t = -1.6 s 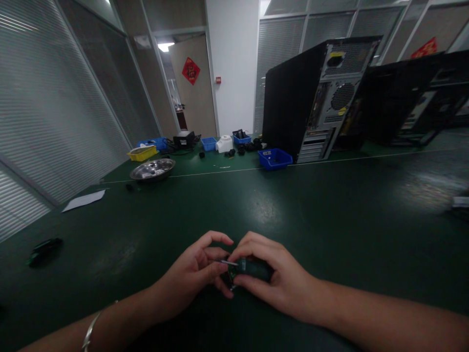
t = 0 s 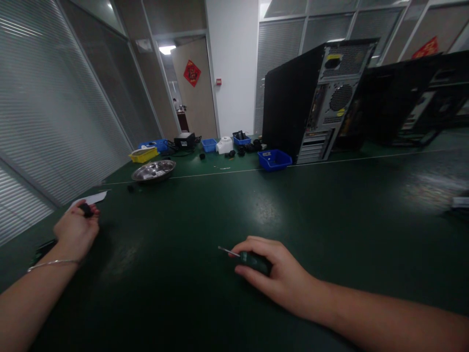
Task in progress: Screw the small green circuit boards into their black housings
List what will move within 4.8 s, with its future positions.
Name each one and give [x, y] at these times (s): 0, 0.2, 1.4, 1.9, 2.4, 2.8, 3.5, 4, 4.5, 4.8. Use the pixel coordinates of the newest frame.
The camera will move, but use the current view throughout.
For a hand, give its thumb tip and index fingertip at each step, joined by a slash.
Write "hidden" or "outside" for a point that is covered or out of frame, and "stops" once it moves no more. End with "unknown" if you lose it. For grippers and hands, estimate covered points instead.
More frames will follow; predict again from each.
small black housing: [86, 210] [90, 207] [211, 242] [215, 246] [215, 249] [216, 249] [215, 248] [210, 235] [217, 236] [215, 239]
left hand: [89, 194]/[91, 192] [95, 192]/[98, 188] [218, 250]/[227, 238] [217, 239]/[227, 241] [216, 241]/[227, 243] [216, 243]/[226, 244] [213, 243]/[225, 245] [213, 236]/[215, 231] [213, 237]/[223, 230] [213, 239]/[222, 236]
right hand: [238, 271]/[229, 259] [238, 272]/[229, 259] [240, 258]/[224, 242] [239, 262]/[222, 244] [238, 263]/[223, 248] [239, 264]/[222, 248] [239, 270]/[221, 252] [241, 261]/[225, 242] stops

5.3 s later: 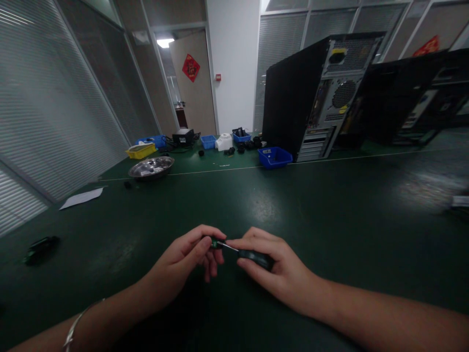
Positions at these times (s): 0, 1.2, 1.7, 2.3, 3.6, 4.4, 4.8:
green-handled screwdriver: [248, 255] [253, 252] [247, 276] [248, 276] [250, 259] [253, 247] [251, 246]
small black housing: [215, 243] [217, 257] [224, 280] [228, 279] [215, 250] [207, 246] [213, 262]
small green circuit board: [215, 243] hidden [228, 284] hidden [218, 250] [225, 246] [225, 246]
left hand: [214, 239]/[226, 241] [222, 249]/[222, 255] [235, 299]/[230, 284] [235, 296]/[238, 281] [223, 253]/[218, 245] [215, 243]/[215, 239] [225, 272]/[230, 262]
right hand: [241, 262]/[222, 243] [243, 262]/[231, 248] [238, 296]/[224, 278] [241, 293]/[227, 277] [243, 265]/[224, 253] [246, 257]/[240, 249] [246, 253]/[243, 250]

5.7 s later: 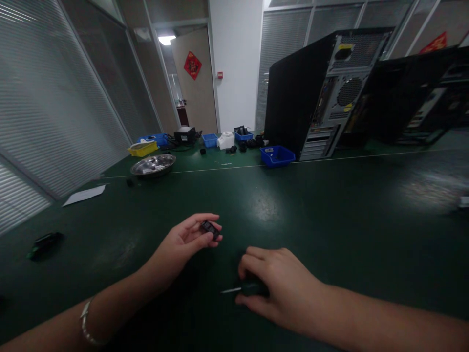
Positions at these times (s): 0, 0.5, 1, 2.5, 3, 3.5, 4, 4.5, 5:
green-handled screwdriver: [247, 288] [256, 247] [255, 263] [251, 260] [254, 257] [253, 254] stops
small black housing: [210, 231] [226, 249] [230, 254] [233, 263] [226, 247] [120, 194] [119, 191] [216, 234] [215, 239]
small green circuit board: [231, 250] [236, 257] hidden hidden [225, 250] [221, 244] [218, 239] [215, 235] [215, 237]
left hand: [214, 233]/[217, 219] [227, 258]/[235, 238] [232, 267]/[240, 245] [239, 282]/[246, 252] [230, 257]/[238, 237] [124, 188]/[131, 186] [126, 183]/[129, 182] [213, 230]/[225, 227] [220, 244]/[231, 237]
right hand: [242, 306]/[245, 284] [241, 257]/[236, 259] [248, 269]/[237, 271] [248, 267]/[245, 269] [245, 266]/[238, 260] [243, 264]/[237, 261] [243, 264]/[237, 262] [242, 258]/[233, 242] [246, 259]/[228, 240]

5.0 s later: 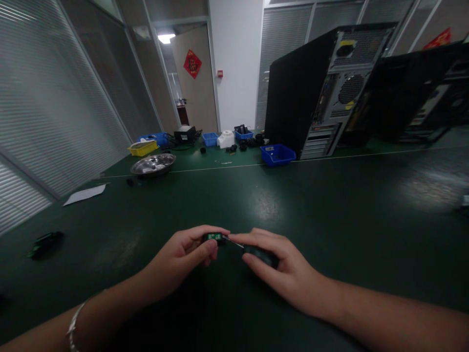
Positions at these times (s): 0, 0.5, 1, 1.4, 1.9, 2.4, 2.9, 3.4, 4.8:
left hand: [219, 243]/[230, 236] [217, 243]/[230, 237] [214, 242]/[230, 240] [214, 240]/[228, 238] [214, 241]/[229, 239] [214, 237]/[219, 231] [214, 232]/[223, 226] [216, 241]/[228, 237] [216, 246]/[232, 229]

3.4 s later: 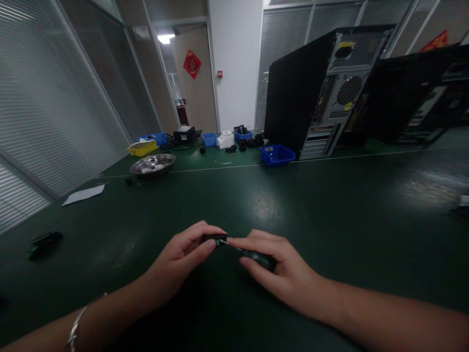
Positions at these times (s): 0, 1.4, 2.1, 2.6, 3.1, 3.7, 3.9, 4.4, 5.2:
left hand: [216, 241]/[228, 238] [216, 246]/[232, 230] [213, 243]/[232, 238] [213, 238]/[226, 230] [215, 239]/[219, 229] [220, 242]/[225, 237] [217, 242]/[220, 229] [217, 239]/[218, 223] [218, 242]/[230, 237]

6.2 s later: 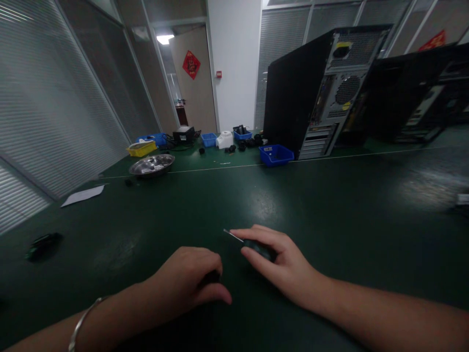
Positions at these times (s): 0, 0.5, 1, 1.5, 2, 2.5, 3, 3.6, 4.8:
green-handled screwdriver: [251, 245] [247, 276] [238, 309] [246, 273] [249, 259] [249, 260] [252, 252] [249, 266] [248, 262]
small black housing: [211, 278] [206, 247] [210, 238] [210, 234] [226, 258] [228, 267] [226, 261] [227, 267] [221, 251]
small green circuit board: [216, 263] [223, 292] [226, 283] [230, 274] [233, 265] [234, 264] [235, 254] [233, 269] [221, 251]
left hand: [232, 304]/[219, 285] [217, 240]/[215, 250] [217, 238]/[227, 231] [211, 236]/[220, 220] [230, 270]/[241, 242] [234, 276]/[240, 259] [230, 268]/[236, 251] [233, 268]/[239, 253] [230, 255]/[235, 240]
right hand: [244, 249]/[228, 234] [242, 287]/[239, 286] [249, 313]/[230, 310] [246, 278]/[234, 283] [240, 272]/[240, 268] [243, 270]/[238, 269] [246, 262]/[240, 253] [247, 275]/[235, 264] [241, 272]/[229, 258]

